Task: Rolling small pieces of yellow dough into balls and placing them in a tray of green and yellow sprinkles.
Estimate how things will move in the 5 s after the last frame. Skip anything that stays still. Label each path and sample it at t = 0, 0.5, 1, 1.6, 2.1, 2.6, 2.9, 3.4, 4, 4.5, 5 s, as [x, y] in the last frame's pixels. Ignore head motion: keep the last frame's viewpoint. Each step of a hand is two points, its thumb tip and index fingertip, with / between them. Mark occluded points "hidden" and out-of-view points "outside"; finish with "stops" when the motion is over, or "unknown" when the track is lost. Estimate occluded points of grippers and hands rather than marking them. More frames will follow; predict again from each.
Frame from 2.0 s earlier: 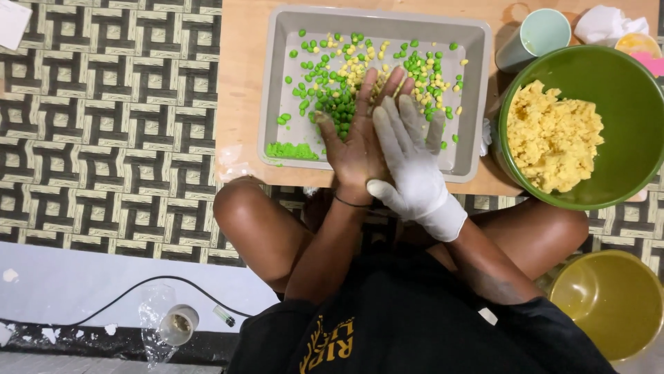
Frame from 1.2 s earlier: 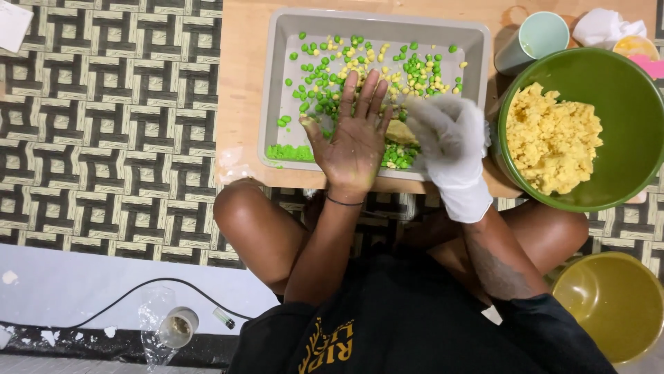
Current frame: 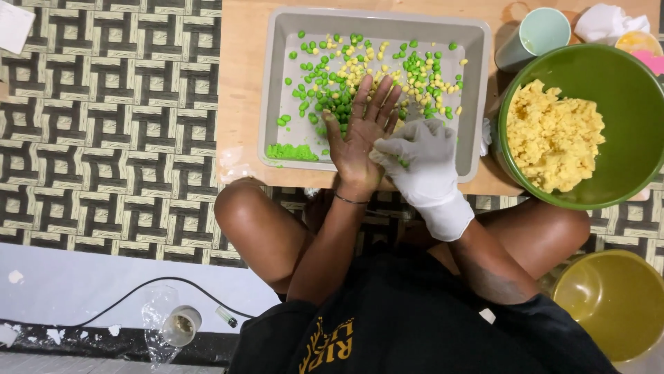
left hand: [318, 119]/[370, 76] [355, 106]/[359, 84] [316, 118]/[369, 70] [317, 122]/[369, 76] [298, 126]/[338, 88] [304, 123]/[338, 93] [308, 123]/[342, 94] [353, 112]/[374, 96] [355, 106]/[358, 86] [308, 118]/[359, 70] [315, 120]/[372, 73]
right hand: [372, 148]/[373, 146] [383, 167]/[378, 125] [352, 232]/[359, 145] [354, 219]/[355, 132] [389, 139]/[394, 152] [389, 140]/[397, 121] [390, 131]/[399, 128] [375, 156]/[380, 147] [406, 161]/[411, 132] [363, 222]/[369, 144] [360, 208]/[363, 134]

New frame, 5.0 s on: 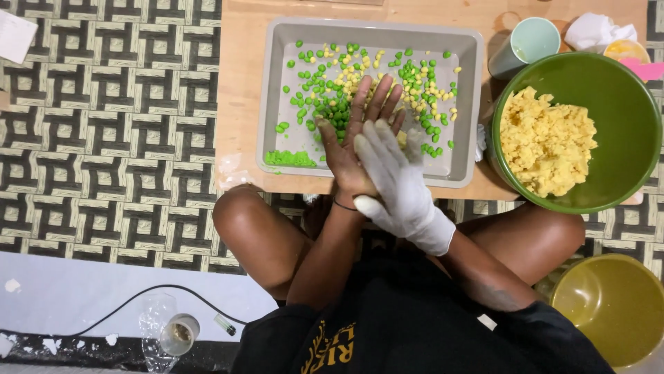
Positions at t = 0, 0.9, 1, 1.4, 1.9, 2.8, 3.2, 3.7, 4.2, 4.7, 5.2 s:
left hand: [312, 125]/[368, 78] [289, 128]/[331, 79] [289, 129]/[333, 81] [292, 129]/[335, 82] [336, 115]/[369, 84] [314, 120]/[362, 79] [323, 121]/[366, 83] [299, 124]/[335, 89] [298, 128]/[330, 96] [314, 123]/[346, 97] [356, 109]/[371, 91]
right hand: [357, 211]/[359, 138] [386, 145]/[390, 130] [392, 144]/[394, 131] [390, 136]/[399, 144] [376, 161]/[371, 150] [363, 210]/[365, 139] [363, 211]/[359, 139] [390, 163]/[381, 152] [406, 146]/[408, 131] [410, 147]/[414, 144] [386, 170]/[376, 144]

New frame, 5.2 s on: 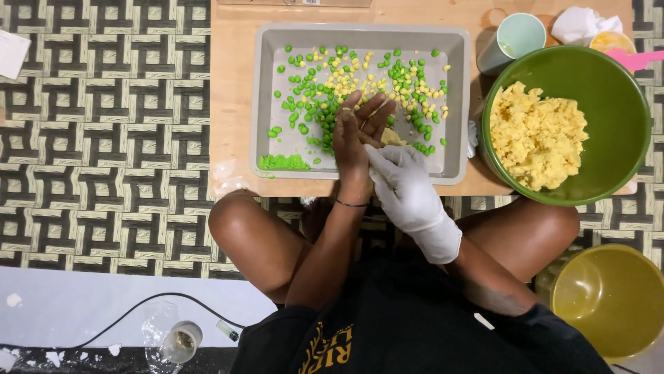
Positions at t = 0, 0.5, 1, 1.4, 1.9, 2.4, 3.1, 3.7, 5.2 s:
left hand: [343, 113]/[357, 94] [312, 114]/[348, 75] [318, 124]/[358, 81] [309, 128]/[356, 80] [305, 126]/[346, 86] [289, 130]/[319, 96] [300, 128]/[323, 101] [353, 117]/[357, 99] [381, 104]/[348, 69]
right hand: [374, 172]/[362, 146] [376, 182]/[384, 134] [352, 214]/[357, 146] [358, 209]/[363, 135] [379, 166]/[368, 151] [385, 147]/[391, 127] [387, 147]/[392, 145] [382, 170]/[364, 147] [395, 153]/[403, 130]

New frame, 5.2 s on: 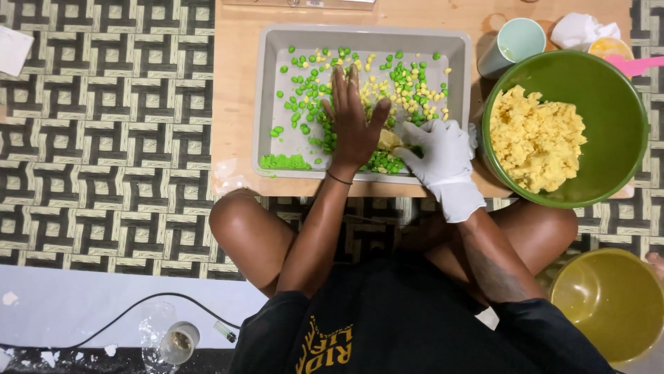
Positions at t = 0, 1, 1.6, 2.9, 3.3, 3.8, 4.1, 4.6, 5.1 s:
small yellow dough piece: hidden hidden [372, 147] [351, 145] hidden hidden hidden hidden hidden
left hand: [386, 103]/[354, 67] [351, 105]/[393, 80] [330, 105]/[372, 71] [300, 108]/[340, 77] [384, 112]/[345, 62] [313, 103]/[308, 79] [316, 106]/[312, 79] [379, 109]/[381, 79] [329, 101]/[352, 73]
right hand: [399, 153]/[407, 130] [374, 158]/[368, 145] [376, 179]/[392, 120] [421, 120]/[409, 97] [406, 109]/[419, 94] [381, 141]/[390, 135] [386, 144]/[391, 143] [382, 159]/[374, 142] [393, 166]/[409, 113]

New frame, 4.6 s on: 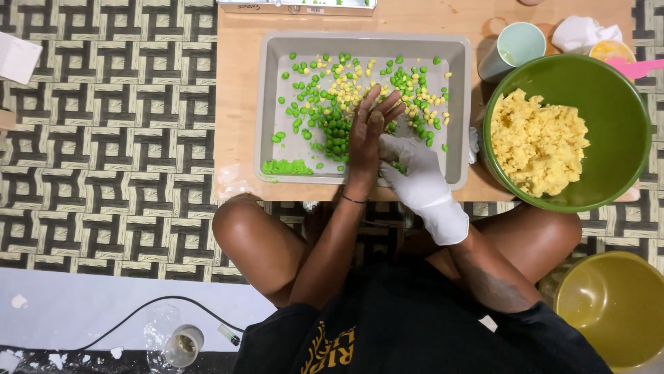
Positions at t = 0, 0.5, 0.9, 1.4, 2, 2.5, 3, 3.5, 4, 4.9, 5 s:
left hand: [376, 115]/[378, 86] [327, 108]/[349, 81] [316, 113]/[355, 78] [333, 119]/[365, 86] [310, 121]/[351, 81] [306, 121]/[344, 84] [295, 121]/[328, 84] [298, 123]/[330, 87] [344, 110]/[367, 82] [314, 118]/[367, 75] [316, 116]/[368, 72]
right hand: [379, 164]/[371, 148] [390, 170]/[405, 119] [351, 222]/[356, 148] [366, 190]/[366, 122] [365, 173]/[359, 134] [382, 146]/[378, 134] [384, 152]/[397, 131] [399, 151]/[400, 147] [378, 161]/[359, 148] [367, 174]/[381, 121] [372, 172]/[379, 131]

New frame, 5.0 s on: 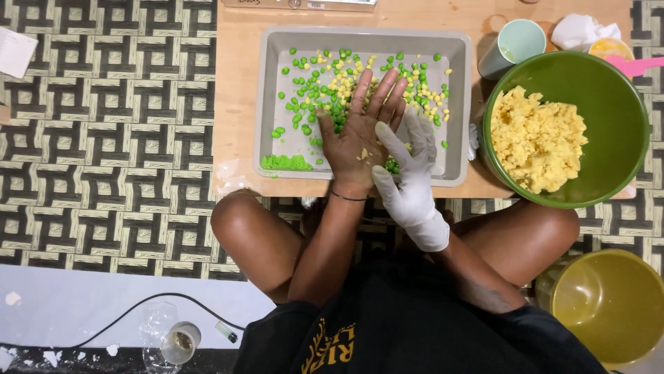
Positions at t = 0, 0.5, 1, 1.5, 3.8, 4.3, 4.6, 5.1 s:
left hand: [318, 113]/[370, 70] [314, 120]/[361, 74] [317, 131]/[356, 79] [315, 125]/[364, 77] unknown
right hand: [374, 171]/[382, 129] [362, 171]/[360, 144] [366, 155]/[367, 139] [362, 186]/[356, 137] [375, 91]/[373, 85] [370, 142]/[359, 128] [362, 141]/[381, 147] [378, 113]/[377, 112]

